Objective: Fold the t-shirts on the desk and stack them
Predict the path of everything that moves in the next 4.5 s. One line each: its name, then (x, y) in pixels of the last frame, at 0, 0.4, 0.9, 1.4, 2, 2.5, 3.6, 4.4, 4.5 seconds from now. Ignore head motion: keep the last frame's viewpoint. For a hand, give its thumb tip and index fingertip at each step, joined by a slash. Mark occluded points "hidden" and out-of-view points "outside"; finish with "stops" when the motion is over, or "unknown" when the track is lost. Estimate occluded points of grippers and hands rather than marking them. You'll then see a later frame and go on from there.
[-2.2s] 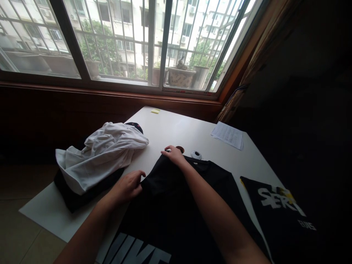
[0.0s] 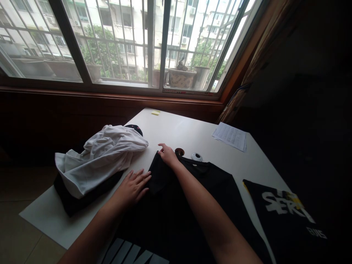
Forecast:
black Nike t-shirt with large grey logo: (177, 231) (176, 232) (179, 236) (179, 239) (177, 237) (176, 239) (182, 243) (181, 229) (181, 225)
left hand: (147, 189)/(153, 177) (141, 188)/(147, 182) (138, 190)/(141, 186) (136, 193)/(137, 195) (141, 192)/(132, 199) (144, 189)/(140, 193) (166, 172)/(163, 159) (169, 162)/(166, 151) (169, 160)/(166, 150)
right hand: (160, 152)/(158, 145) (155, 167)/(155, 163) (157, 197)/(158, 196) (153, 193)/(150, 192) (146, 168)/(147, 156) (150, 160)/(150, 150) (215, 183)/(221, 173) (210, 172)/(217, 164) (209, 169)/(217, 162)

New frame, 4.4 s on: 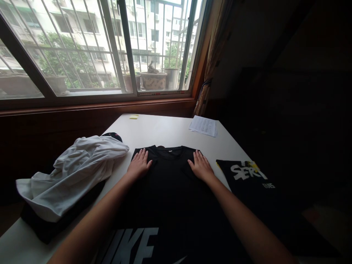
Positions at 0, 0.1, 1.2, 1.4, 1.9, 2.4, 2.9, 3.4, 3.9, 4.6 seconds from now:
black Nike t-shirt with large grey logo: (172, 219) (171, 216) (169, 203) (169, 202) (170, 201) (170, 201) (169, 199) (168, 197) stops
left hand: (151, 161)/(147, 152) (152, 159)/(148, 150) (153, 150)/(149, 143) unknown
right hand: (189, 160)/(195, 153) (188, 159)/(194, 151) (187, 151)/(193, 144) unknown

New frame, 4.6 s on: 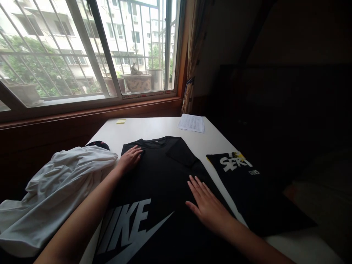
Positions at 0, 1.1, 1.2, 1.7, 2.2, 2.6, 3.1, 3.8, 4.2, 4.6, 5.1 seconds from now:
black Nike t-shirt with large grey logo: (162, 199) (168, 207) (168, 208) (182, 207) (191, 210) (190, 210) (189, 206) (180, 200) (181, 202) (190, 204) (183, 203)
left hand: (140, 157)/(143, 151) (134, 167)/(134, 157) (134, 167)/(134, 157) (138, 175)/(134, 164) (143, 208)/(140, 187) (154, 166)/(155, 157) (156, 152)/(153, 145) (135, 156)/(128, 152) (142, 161)/(140, 152) (157, 173)/(150, 163) (141, 169)/(136, 160)
right hand: (186, 205)/(185, 182) (237, 220)/(238, 220) (241, 218)/(240, 219) (248, 190)/(253, 197) (246, 167)/(247, 169) (258, 179)/(257, 175) unknown

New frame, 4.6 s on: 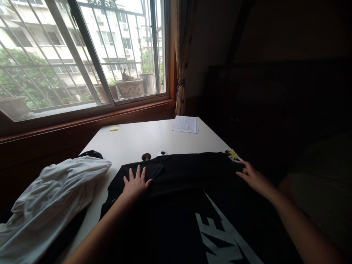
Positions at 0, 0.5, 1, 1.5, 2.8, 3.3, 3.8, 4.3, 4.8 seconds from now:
black Nike t-shirt with large grey logo: (187, 208) (180, 207) (179, 206) (174, 203) (174, 202) (174, 202) (173, 202) (175, 202) (176, 200)
left hand: (151, 179)/(144, 168) (135, 176)/(130, 167) (152, 166)/(148, 158) unknown
right hand: (237, 171)/(238, 163) (224, 166)/(222, 158) (178, 164)/(178, 155) (178, 155)/(180, 147) (200, 147)/(198, 143) (200, 147)/(198, 143) (183, 152)/(186, 145) (190, 149)/(195, 143) (191, 148)/(196, 142)

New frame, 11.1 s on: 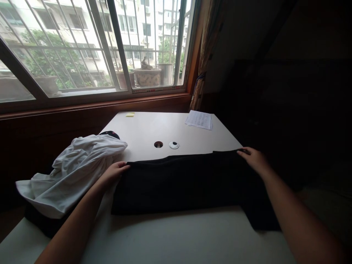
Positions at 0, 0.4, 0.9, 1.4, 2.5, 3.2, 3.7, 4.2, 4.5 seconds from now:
black Nike t-shirt with large grey logo: (181, 183) (178, 184) (173, 186) (171, 184) (177, 183) (179, 183) (179, 181) stops
left hand: (134, 167)/(133, 169) (132, 166)/(130, 160) (128, 164)/(127, 156) (127, 162)/(125, 156) (137, 166)/(137, 165) (134, 165)/(131, 167) (136, 161)/(134, 161) (133, 160)/(131, 161) (130, 160)/(131, 159)
right hand: (238, 150)/(239, 150) (196, 152)/(193, 152) (147, 169)/(141, 162) (146, 168)/(145, 169) (211, 159)/(211, 158) (238, 153)/(236, 152) unknown

